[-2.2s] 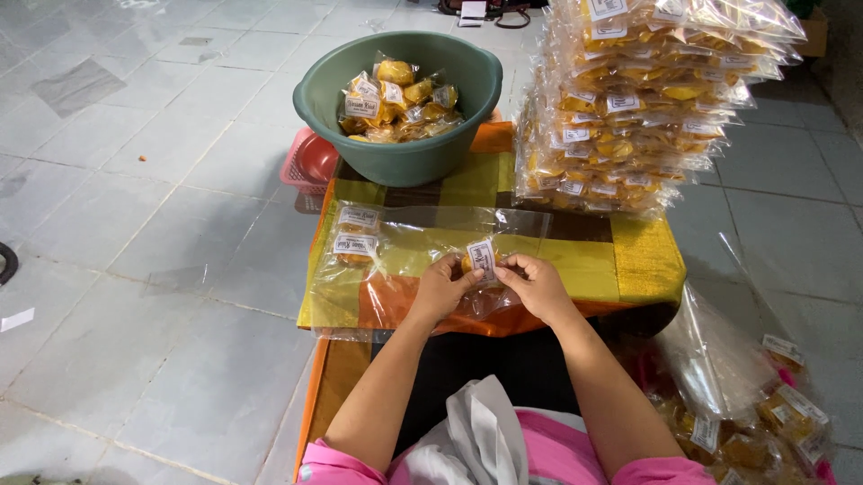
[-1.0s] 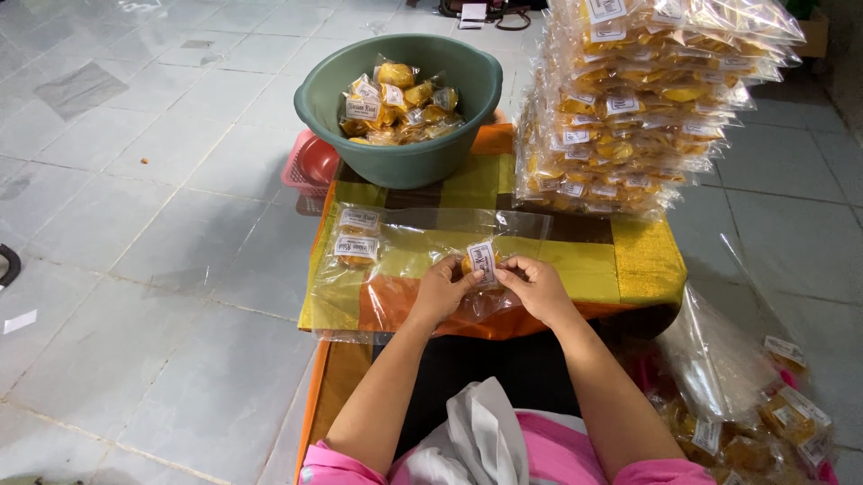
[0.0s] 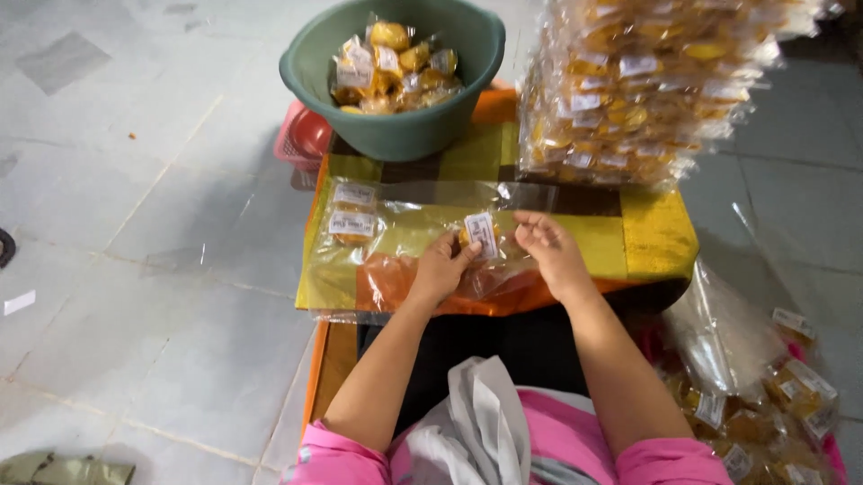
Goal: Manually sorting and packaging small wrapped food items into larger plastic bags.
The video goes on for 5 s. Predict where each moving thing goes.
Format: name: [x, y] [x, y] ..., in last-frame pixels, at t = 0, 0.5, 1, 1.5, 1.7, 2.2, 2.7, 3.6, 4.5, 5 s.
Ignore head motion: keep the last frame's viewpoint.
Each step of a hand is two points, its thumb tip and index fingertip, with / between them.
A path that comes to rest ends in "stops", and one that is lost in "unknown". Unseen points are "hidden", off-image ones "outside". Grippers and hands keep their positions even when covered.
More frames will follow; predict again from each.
large clear plastic bag: [409, 248] [409, 248] [409, 248] [426, 246] [425, 245] [415, 243] [409, 236] [405, 247] [412, 249] [476, 238]
small labeled yellow snack packet: [479, 236] [475, 238] [498, 220] [585, 219] [589, 224] [551, 229] [520, 262] [520, 274] [420, 255] [461, 215]
left hand: [484, 250]/[475, 245] [477, 248]/[473, 248] [473, 244]/[471, 233] [519, 282]/[488, 231] [518, 286]/[481, 226] [514, 289]/[474, 225] [511, 299]/[467, 222] [467, 266]/[476, 227] [503, 286]/[511, 246] [561, 300]/[573, 263]
right hand: [511, 231]/[512, 218] [478, 238]/[501, 195] [508, 231]/[518, 215] [598, 228]/[615, 212] [606, 232]/[625, 212] [567, 240]/[573, 215] [529, 266]/[525, 217] [535, 256]/[516, 238] [453, 246]/[431, 232] [482, 223]/[474, 199]

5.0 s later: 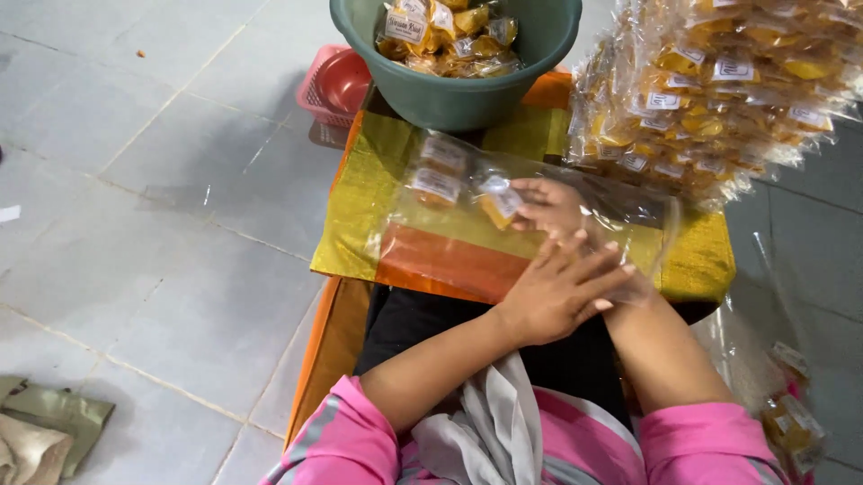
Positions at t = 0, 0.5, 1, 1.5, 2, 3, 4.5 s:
large clear plastic bag: [519, 229] [536, 232] [529, 238] [510, 242] [504, 252] [481, 265] [481, 265]
small labeled yellow snack packet: [500, 201] [462, 223] [428, 224] [402, 203] [406, 210] stops
left hand: [610, 308]/[628, 271] [614, 323]/[640, 285] [597, 345]/[613, 276] [564, 313]/[574, 253] [513, 241]/[502, 189] [511, 246]/[496, 209] [474, 122]/[491, 115]
right hand: [520, 212]/[514, 185] [485, 226]/[471, 202] [459, 233]/[440, 213] [428, 248]/[409, 215] [568, 279]/[552, 265] [425, 89]/[411, 90] [555, 114]/[551, 104]

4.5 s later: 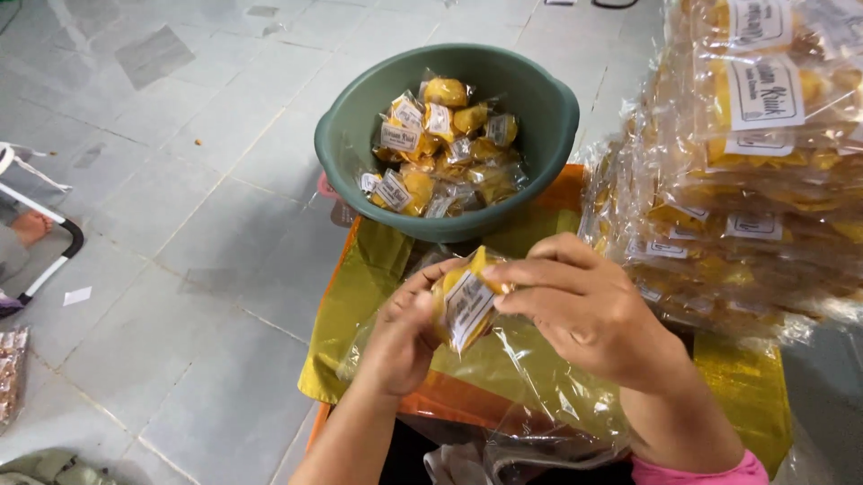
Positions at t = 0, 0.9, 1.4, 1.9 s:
small labeled yellow snack packet: [467, 302] [482, 306] [488, 314] [495, 330]
left hand: [425, 294]/[458, 267] [468, 331]/[457, 282] [472, 344]/[467, 300] [485, 352]/[484, 310]
right hand: [513, 305]/[501, 302] [537, 317]/[513, 299] [545, 276]/[545, 238] [500, 316]/[491, 303]

